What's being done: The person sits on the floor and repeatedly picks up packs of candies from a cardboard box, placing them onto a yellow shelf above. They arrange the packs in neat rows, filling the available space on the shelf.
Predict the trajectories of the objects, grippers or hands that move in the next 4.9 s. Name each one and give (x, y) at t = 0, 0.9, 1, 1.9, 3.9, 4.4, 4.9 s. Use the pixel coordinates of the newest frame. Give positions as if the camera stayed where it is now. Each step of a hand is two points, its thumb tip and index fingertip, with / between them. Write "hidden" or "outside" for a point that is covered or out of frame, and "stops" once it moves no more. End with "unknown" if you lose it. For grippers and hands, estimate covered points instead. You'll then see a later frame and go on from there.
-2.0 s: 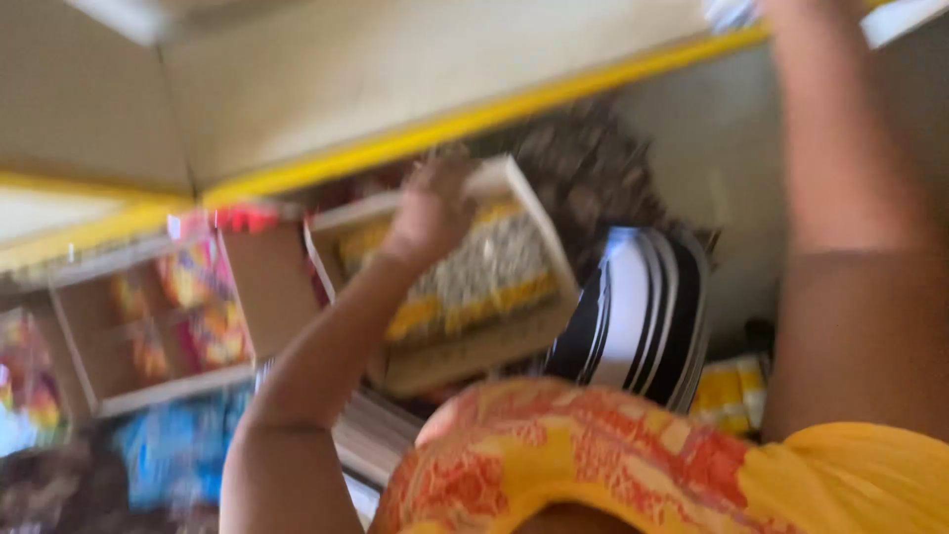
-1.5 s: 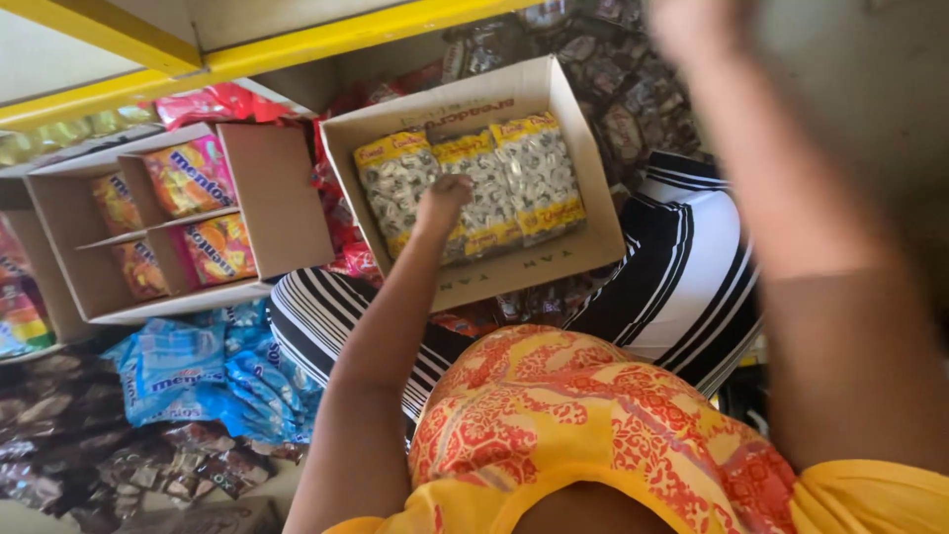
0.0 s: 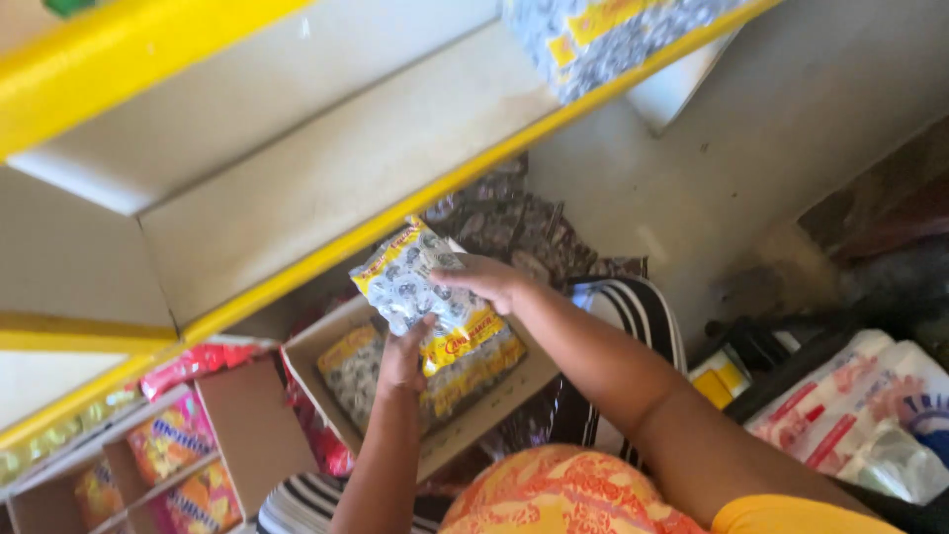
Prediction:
silver and yellow candy pack: (427, 297) (538, 152) (543, 149) (698, 2) outside outside hidden
left hand: (429, 318)/(420, 292) (534, 166)/(528, 148) (531, 159)/(530, 149) (671, 89)/(667, 45) (698, 106)/(700, 39) (559, 254)/(563, 223) (353, 363)/(355, 356)
right hand: (433, 285)/(433, 274) (549, 159)/(556, 128) (557, 156)/(564, 124) outside outside outside unknown

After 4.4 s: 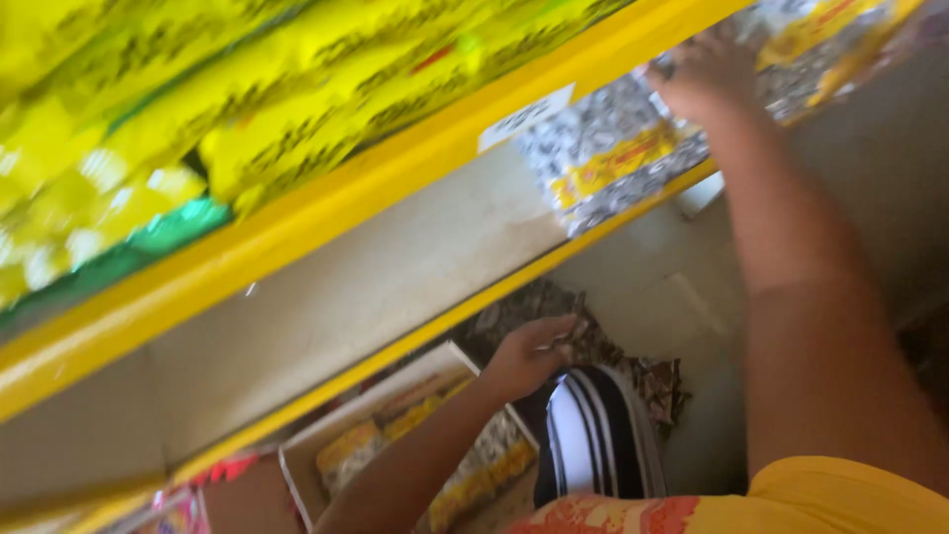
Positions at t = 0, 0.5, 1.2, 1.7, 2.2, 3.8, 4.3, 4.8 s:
silver and yellow candy pack: hidden (359, 437) (371, 434) (374, 407) (375, 317) hidden hidden hidden
left hand: (565, 349)/(568, 313) (369, 446)/(371, 437) (397, 431)/(391, 434) (401, 441)/(388, 413) (375, 328)/(360, 303) (424, 366)/(426, 357) (403, 391)/(409, 389) (432, 398)/(431, 391)

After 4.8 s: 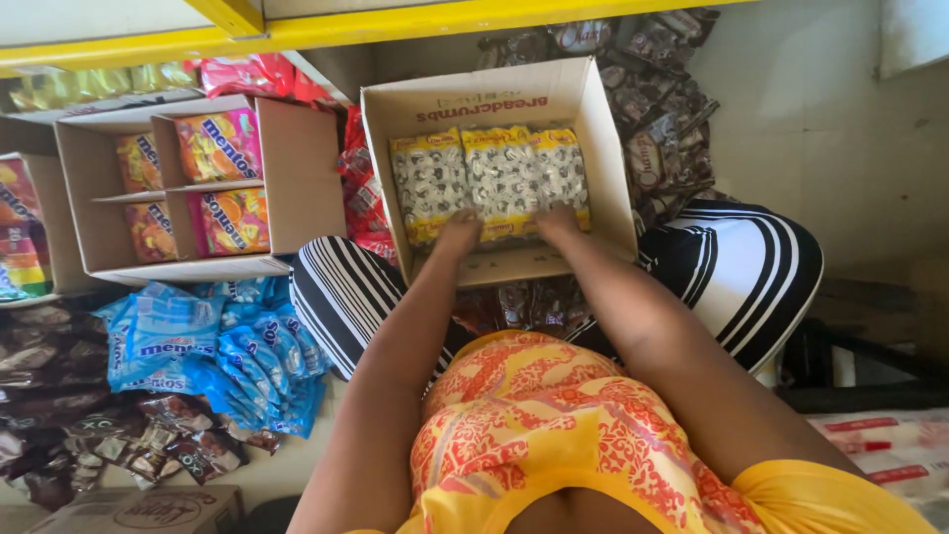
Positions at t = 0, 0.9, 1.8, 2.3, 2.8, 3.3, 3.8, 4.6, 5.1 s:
silver and yellow candy pack: (501, 181) (478, 193) (514, 141) (505, 129) (654, 30) outside outside outside hidden
left hand: (481, 219)/(478, 212) (460, 176)/(471, 179) (338, 158)/(431, 111) (435, 143)/(458, 107) (622, 4)/outside outside outside (614, 86)/(626, 83) (483, 201)/(489, 202)
right hand: (532, 204)/(546, 197) (483, 208)/(488, 218) (581, 180)/(553, 154) (544, 154)/(534, 120) (724, 84)/(705, 54) outside outside outside unknown

